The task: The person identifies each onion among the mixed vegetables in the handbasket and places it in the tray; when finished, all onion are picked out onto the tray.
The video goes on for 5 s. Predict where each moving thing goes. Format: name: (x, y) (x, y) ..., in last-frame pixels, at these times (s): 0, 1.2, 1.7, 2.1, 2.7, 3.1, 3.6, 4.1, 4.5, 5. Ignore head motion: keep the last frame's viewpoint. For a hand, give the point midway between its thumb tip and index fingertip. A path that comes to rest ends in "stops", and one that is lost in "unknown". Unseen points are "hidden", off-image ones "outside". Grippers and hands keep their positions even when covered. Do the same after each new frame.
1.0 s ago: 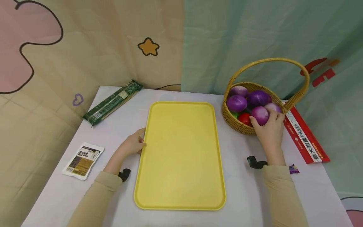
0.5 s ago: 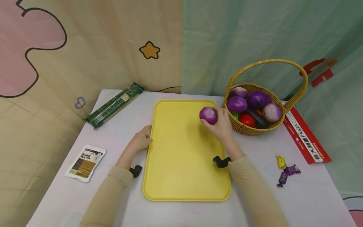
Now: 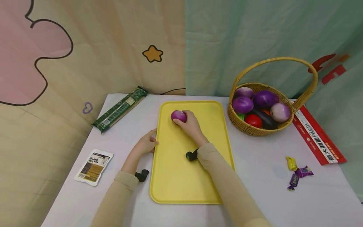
medium purple onion: (243, 105) (243, 105) (243, 105) (243, 105) (209, 109) (199, 117) stops
right hand: (177, 115) (248, 99) (245, 103) (243, 103) (211, 107) (199, 114) (202, 113) (237, 99) (278, 98) (278, 106)

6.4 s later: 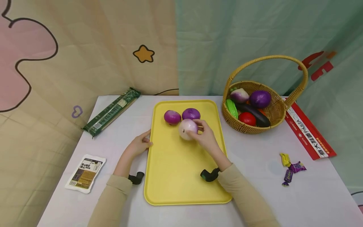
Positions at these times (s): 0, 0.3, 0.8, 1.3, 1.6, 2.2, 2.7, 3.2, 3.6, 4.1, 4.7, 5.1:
pale lilac onion: (188, 129) (176, 138) stops
large dark purple onion: (260, 99) (260, 99) (260, 99) (260, 99) (261, 99) (262, 99) (262, 97) (217, 115) (197, 132) (194, 135) stops
right hand: (190, 126) (176, 135) (180, 132) (243, 98) (265, 95) (264, 97) (265, 94) (221, 111) (197, 127) (196, 130) (220, 107) (246, 91)

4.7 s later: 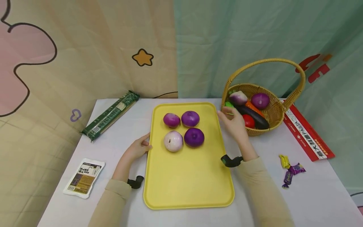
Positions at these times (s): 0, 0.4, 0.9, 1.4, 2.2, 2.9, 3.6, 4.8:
cream and purple onion: (238, 98) (238, 98) (238, 98) (240, 97) (184, 160) (177, 167) (176, 170) (176, 170)
right hand: (219, 110) (245, 93) (242, 93) (242, 92) (182, 159) (175, 168) (218, 121) (263, 95)

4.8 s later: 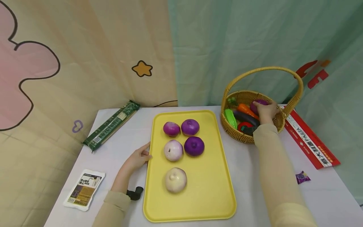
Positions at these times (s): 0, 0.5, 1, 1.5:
large magenta onion: (260, 106) (256, 106) (253, 103) (204, 163)
right hand: (263, 101) (263, 102) (255, 99) (204, 159)

